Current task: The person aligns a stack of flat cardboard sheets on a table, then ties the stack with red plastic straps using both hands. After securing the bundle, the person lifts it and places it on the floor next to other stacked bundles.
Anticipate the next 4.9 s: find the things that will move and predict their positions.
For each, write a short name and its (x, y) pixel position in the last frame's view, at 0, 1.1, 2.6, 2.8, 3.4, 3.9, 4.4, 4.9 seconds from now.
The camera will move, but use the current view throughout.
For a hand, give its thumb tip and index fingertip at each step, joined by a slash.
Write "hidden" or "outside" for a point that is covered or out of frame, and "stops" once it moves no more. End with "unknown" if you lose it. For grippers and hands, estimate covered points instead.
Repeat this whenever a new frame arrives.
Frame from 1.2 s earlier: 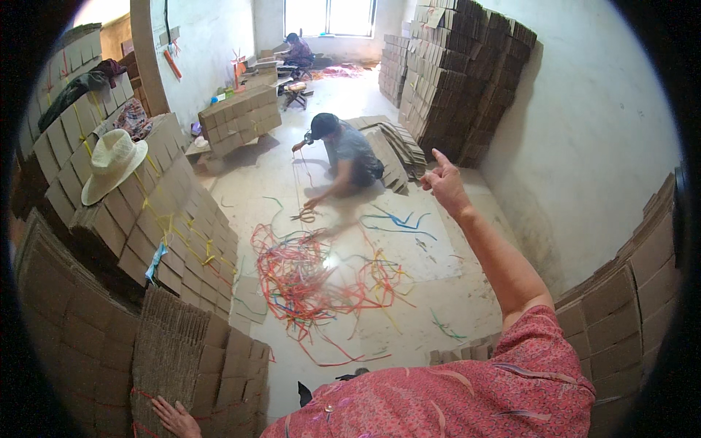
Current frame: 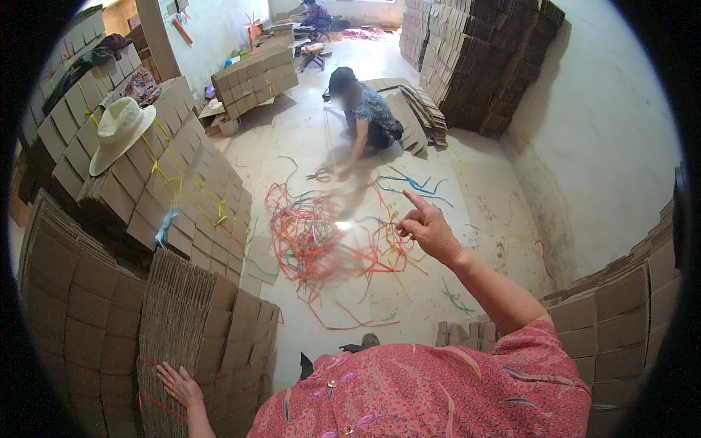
cardboard bundle tied with red straps: (195, 348) (195, 348) (195, 348) (195, 348) (195, 348) (195, 348) (195, 348) (167, 385)
right hand: (405, 223)/(405, 192) (409, 281)/(409, 261) (358, 323)/(353, 309) (366, 346)/(362, 334) (355, 364)/(356, 353) (348, 355)/(348, 347) (361, 337)/(361, 331) (145, 329)/(132, 326)

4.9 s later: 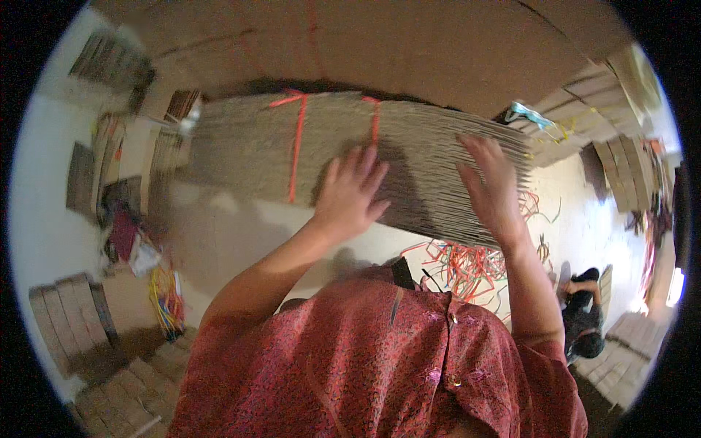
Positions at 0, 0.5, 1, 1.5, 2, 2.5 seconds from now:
cardboard bundle tied with red straps: (345, 159) (349, 162) (364, 161) (373, 154) (373, 163) (360, 162)
left hand: (383, 202)/(382, 163) (351, 231)/(329, 213) (325, 214)/(333, 213) (312, 209)/(329, 195) (315, 212)/(330, 202) (334, 213)/(337, 209)
right hand: (465, 166)/(464, 139) (392, 119)/(408, 96) (393, 109)/(403, 93) (390, 111)/(401, 97) (404, 108)/(412, 95) (436, 120)/(442, 105)

